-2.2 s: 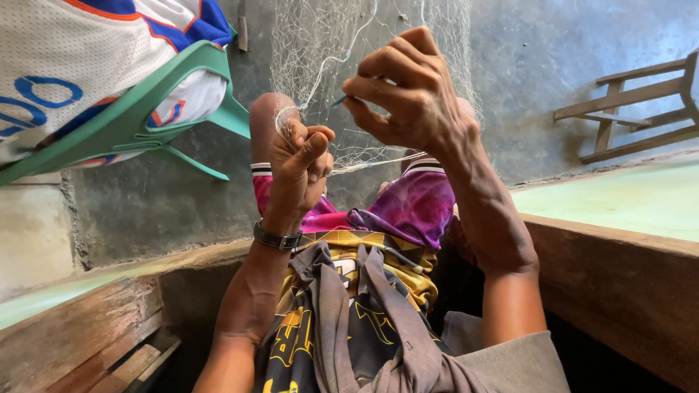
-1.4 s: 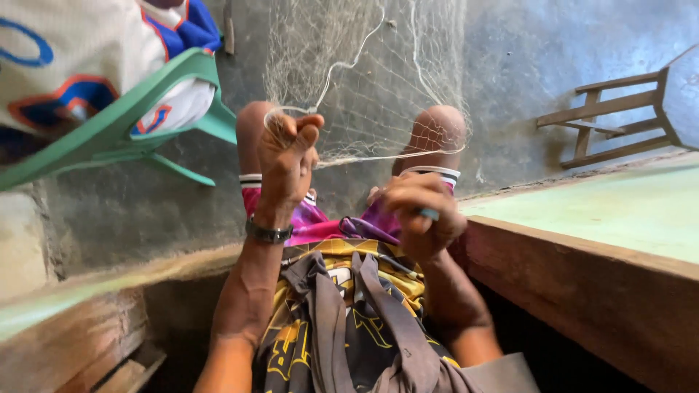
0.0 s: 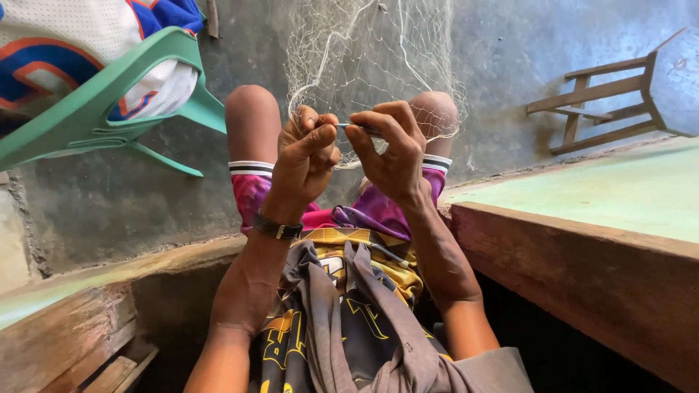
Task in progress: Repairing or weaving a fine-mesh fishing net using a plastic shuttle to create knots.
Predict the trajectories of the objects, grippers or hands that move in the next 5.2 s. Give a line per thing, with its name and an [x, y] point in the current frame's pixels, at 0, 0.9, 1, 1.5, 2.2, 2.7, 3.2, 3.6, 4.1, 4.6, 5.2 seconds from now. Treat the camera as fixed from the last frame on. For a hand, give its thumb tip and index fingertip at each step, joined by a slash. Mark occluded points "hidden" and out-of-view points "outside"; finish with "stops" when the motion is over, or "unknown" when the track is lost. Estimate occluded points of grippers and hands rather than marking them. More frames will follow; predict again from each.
white fine-mesh fishing net: [366, 68] [359, 72] [357, 75] [354, 101] [351, 99] [347, 89] [345, 69] [353, 64] [350, 49] [350, 61] [356, 44]
blue plastic netting shuttle: [356, 127] [400, 180] [384, 207] [345, 222] [337, 227] [323, 239] [340, 169] [357, 98] [379, 106] [404, 115] [369, 120]
left hand: [333, 126]/[310, 126] [305, 107]/[319, 94] [304, 111]/[319, 100] [301, 128]/[318, 115] [323, 138]/[320, 115] [319, 128]/[309, 101] [298, 92]/[307, 84] [310, 94]/[324, 92] [321, 102]/[328, 102] [308, 94]/[321, 92] [323, 107]/[317, 88]
right hand: [350, 124]/[354, 114] [378, 178]/[383, 162] [364, 187]/[365, 179] [331, 205]/[329, 197] [326, 211]/[325, 200] [318, 225]/[313, 208] [344, 147]/[354, 100] [358, 92]/[372, 83] [331, 114]/[332, 96] [409, 105]/[390, 115] [335, 100]/[347, 71]

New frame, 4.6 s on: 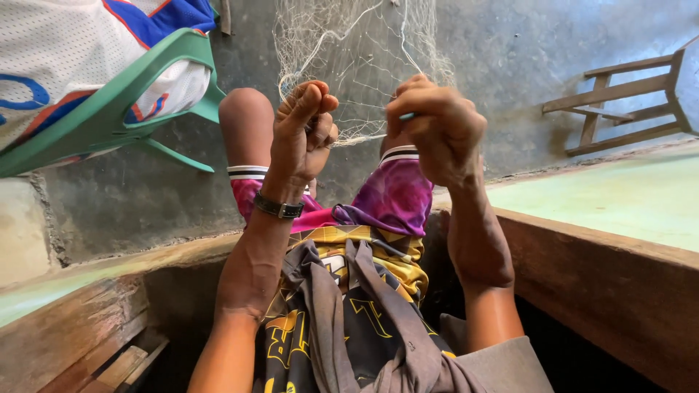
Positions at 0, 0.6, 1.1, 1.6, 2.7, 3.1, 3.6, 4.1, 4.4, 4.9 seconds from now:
white fine-mesh fishing net: [355, 60] [361, 43] [336, 43] [330, 45] [331, 29] [337, 23] [349, 41] [302, 43] [310, 38] [326, 33]
blue plastic netting shuttle: [406, 116] [373, 120] [366, 100] [360, 112] [329, 104] [334, 95] [358, 115] [332, 105] [323, 97] [356, 98]
left hand: [313, 93]/[325, 91] [327, 106]/[321, 87] [325, 104]/[316, 83] [323, 105]/[313, 83] [334, 99]/[325, 81] [340, 92]/[337, 84] [311, 87]/[318, 86] [292, 97]/[300, 96] [283, 102]/[291, 97] [309, 98]/[317, 95]
right hand: [411, 105]/[392, 115] [340, 99]/[351, 70] [359, 69]/[349, 73] [343, 78]/[337, 82] [321, 76]/[321, 77] [329, 74]/[333, 72] [360, 106]/[364, 106] [340, 103]/[342, 100] [326, 97]/[328, 93] [351, 103]/[352, 84]

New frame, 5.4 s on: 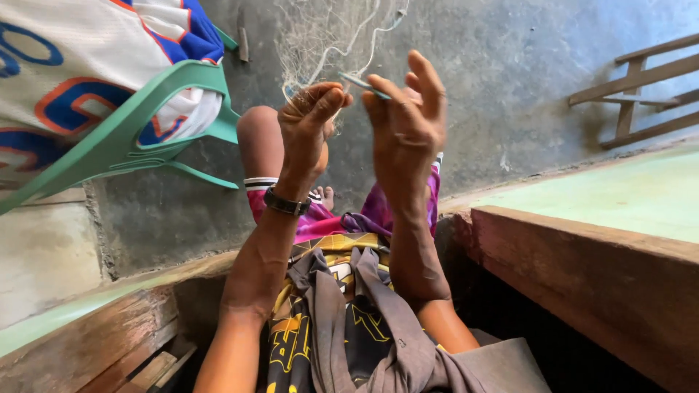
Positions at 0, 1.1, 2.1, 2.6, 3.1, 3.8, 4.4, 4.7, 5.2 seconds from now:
white fine-mesh fishing net: [325, 46] [290, 81] [275, 92] [298, 89] [292, 92] [265, 94] [269, 80] [272, 81] [257, 77]
blue plastic netting shuttle: [366, 86] [359, 176] [330, 131] [354, 181] [346, 177] [289, 149] [288, 130] [382, 151] [328, 180]
left hand: [337, 93]/[336, 86] [286, 111]/[275, 91] [213, 131]/[238, 131] [254, 138]/[240, 133] [270, 143]/[251, 134] [282, 165]/[256, 158] [293, 161]/[272, 148] [287, 150]/[265, 142] [285, 133]/[263, 143]
right hand: [370, 95]/[377, 78] [335, 177]/[335, 169] [304, 136]/[312, 105] [333, 171]/[345, 161] [333, 169]/[337, 159] [289, 155]/[293, 149] [295, 140]/[288, 126] [381, 157]/[368, 141] [299, 181]/[314, 156]

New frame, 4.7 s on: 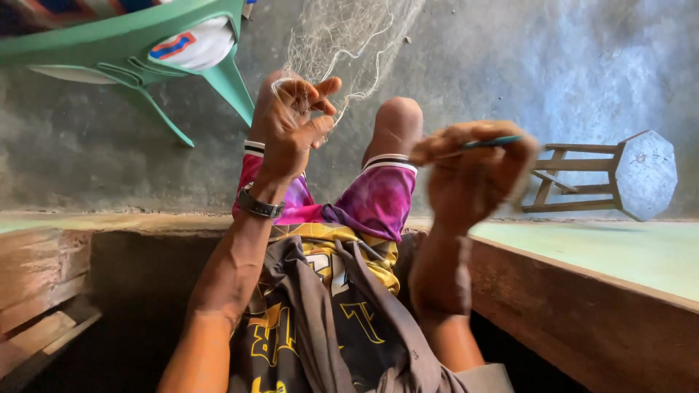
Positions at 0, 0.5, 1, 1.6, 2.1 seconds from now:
white fine-mesh fishing net: [347, 46] [337, 35] [344, 26] [359, 32] [349, 55]
blue plastic netting shuttle: [486, 143] [541, 142] [356, 98] [363, 116] [489, 118]
left hand: [330, 118]/[316, 102] [339, 101]/[313, 103] [333, 108]/[300, 107] [353, 117]/[324, 111] [331, 128]/[314, 107]
right hand: [487, 147]/[471, 130] [526, 134]/[512, 120] [355, 99]/[354, 89] [362, 115]/[366, 106] [475, 122]/[465, 113]

